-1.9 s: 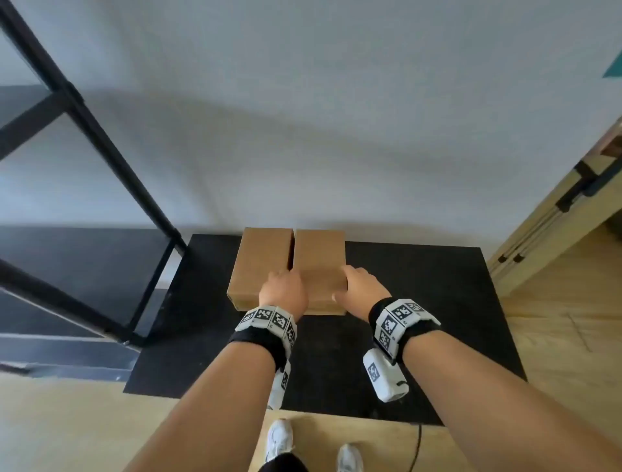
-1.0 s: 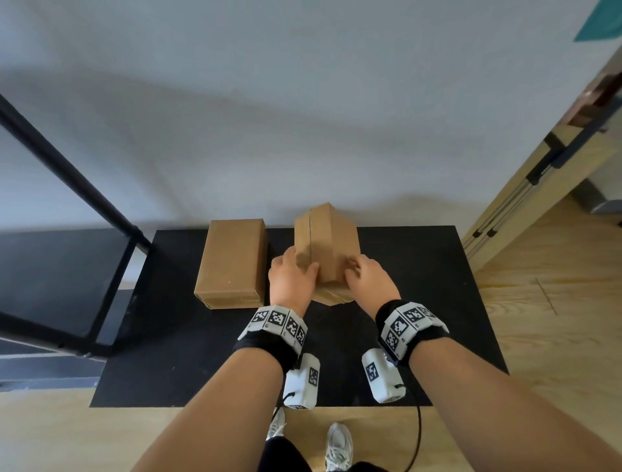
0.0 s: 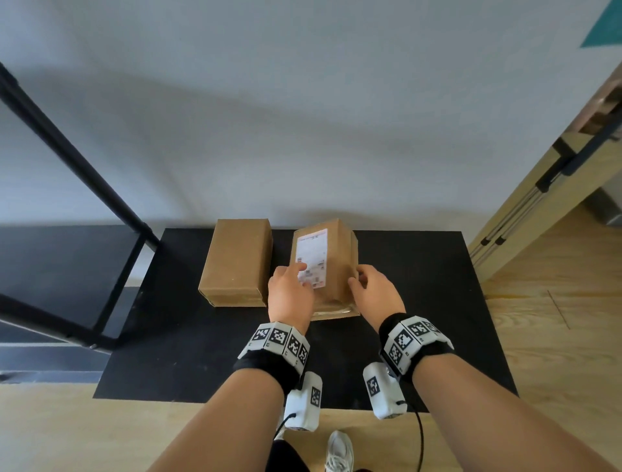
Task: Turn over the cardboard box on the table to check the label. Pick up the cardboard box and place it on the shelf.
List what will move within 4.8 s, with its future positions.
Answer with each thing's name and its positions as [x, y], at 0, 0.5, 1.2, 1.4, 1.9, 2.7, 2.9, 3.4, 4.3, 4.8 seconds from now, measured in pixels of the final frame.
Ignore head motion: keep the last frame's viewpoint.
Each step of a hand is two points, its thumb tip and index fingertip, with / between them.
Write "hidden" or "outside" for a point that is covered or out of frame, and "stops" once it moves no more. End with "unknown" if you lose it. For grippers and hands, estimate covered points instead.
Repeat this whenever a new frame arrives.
brown cardboard box with shipping label: [325, 267] [332, 281] [334, 303] [329, 292] [329, 286] [339, 156] [346, 120] [362, 81] [342, 86] [340, 109]
left hand: [304, 279]/[303, 262] [305, 285]/[305, 270] [303, 279]/[299, 276] [300, 282]/[292, 284] [308, 288]/[306, 298] [297, 166]/[291, 162] [295, 138]/[289, 128] [296, 129]/[282, 92] [279, 96]/[272, 100] [281, 113]/[276, 117]
right hand: [350, 277]/[353, 269] [348, 290]/[359, 267] [354, 276]/[362, 254] [356, 277]/[369, 258] [349, 286]/[353, 293] [377, 162]/[372, 158] [389, 136]/[385, 124] [411, 122]/[415, 95] [407, 94]/[402, 93] [402, 105]/[373, 122]

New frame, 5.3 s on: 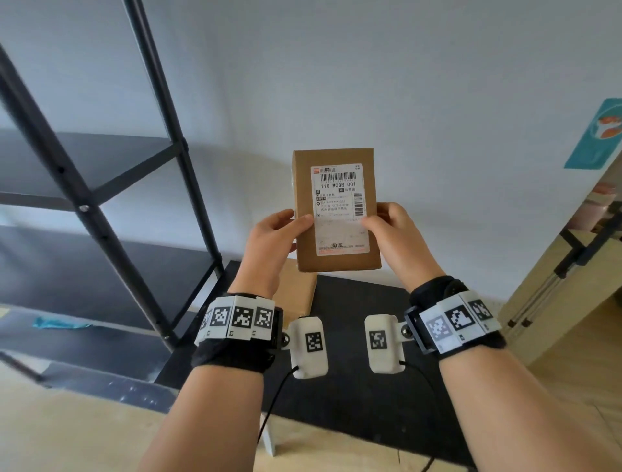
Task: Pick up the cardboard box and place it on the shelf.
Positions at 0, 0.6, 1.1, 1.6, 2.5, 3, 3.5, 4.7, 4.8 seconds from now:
brown cardboard box with shipping label: [336, 210] [89, 323] outside outside outside outside outside outside outside
left hand: [309, 216]/[301, 211] [16, 347]/[37, 332] outside outside outside outside outside outside outside
right hand: [363, 214]/[364, 206] [102, 332]/[127, 306] outside outside outside outside outside outside outside

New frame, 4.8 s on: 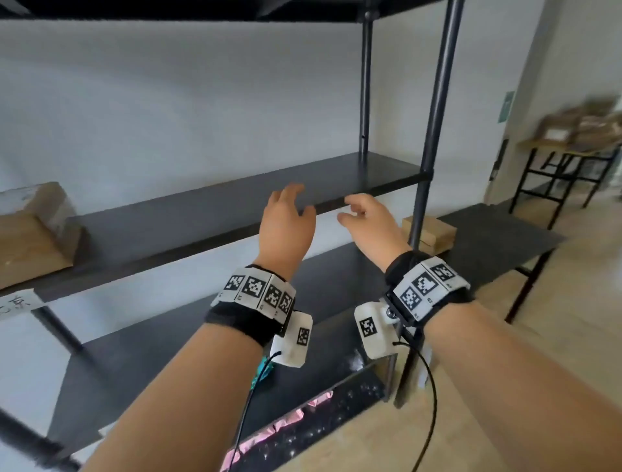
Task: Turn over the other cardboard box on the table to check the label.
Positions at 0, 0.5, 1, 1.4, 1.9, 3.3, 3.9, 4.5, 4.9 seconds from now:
brown cardboard box with shipping label: [431, 235] [431, 235] [431, 235] [431, 235] [429, 232] [433, 240] [436, 240] [437, 250] [441, 260]
left hand: [307, 206]/[300, 183] [466, 222]/[457, 209] [461, 224]/[456, 220] [448, 221]/[441, 218] [437, 227]/[424, 231] [447, 231]/[440, 232] [450, 234]/[437, 231] [444, 237]/[426, 232] [445, 239]/[429, 235]
right hand: [340, 212]/[343, 198] [505, 227]/[497, 223] [493, 217]/[492, 213] [477, 218]/[476, 216] [458, 218]/[453, 216] [456, 227]/[452, 230] [460, 223]/[453, 228] [459, 233]/[449, 230] [457, 233]/[444, 231]

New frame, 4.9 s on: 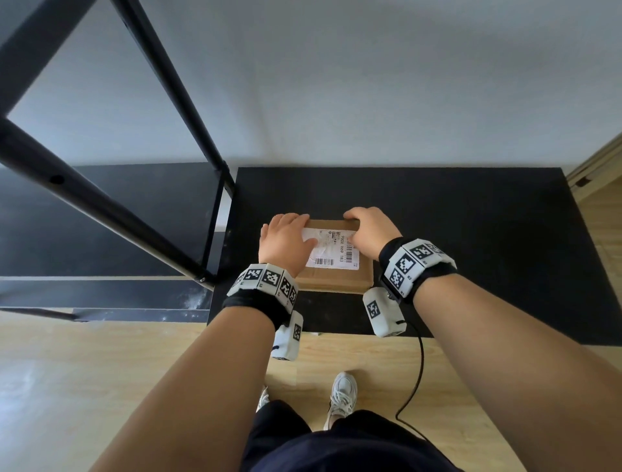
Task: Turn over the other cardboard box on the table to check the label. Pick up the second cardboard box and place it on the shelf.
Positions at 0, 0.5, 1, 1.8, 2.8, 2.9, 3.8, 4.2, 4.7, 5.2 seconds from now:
brown cardboard box with shipping label: [328, 253] [329, 242] [335, 209] [362, 15] [365, 5] [364, 8] [283, 125] [164, 272] outside outside
left hand: [313, 236]/[304, 210] [312, 236]/[294, 239] [313, 206]/[311, 212] [311, 35]/[284, 23] [308, 25]/[284, 11] [308, 23]/[284, 14] [229, 132]/[226, 130] [81, 308]/[112, 284] outside outside
right hand: [353, 233]/[344, 213] [351, 233]/[367, 227] [357, 200]/[357, 210] [409, 22]/outside [428, 4]/outside [426, 4]/outside [316, 105]/[328, 99] [171, 265]/[199, 241] outside outside

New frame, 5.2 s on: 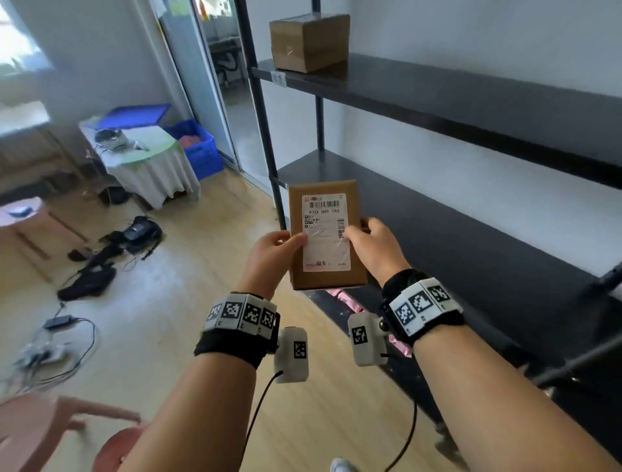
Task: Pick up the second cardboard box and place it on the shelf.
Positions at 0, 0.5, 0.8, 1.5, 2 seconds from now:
brown cardboard box with shipping label: [327, 235] [269, 190] [259, 173] [303, 158] [314, 157]
left hand: [308, 233]/[307, 240] [252, 194]/[248, 198] [243, 179]/[246, 175] [289, 156]/[293, 156] [298, 156]/[302, 156]
right hand: [346, 228]/[346, 227] [280, 184]/[290, 186] [266, 171]/[271, 177] [306, 161]/[314, 164] [314, 163]/[327, 165]

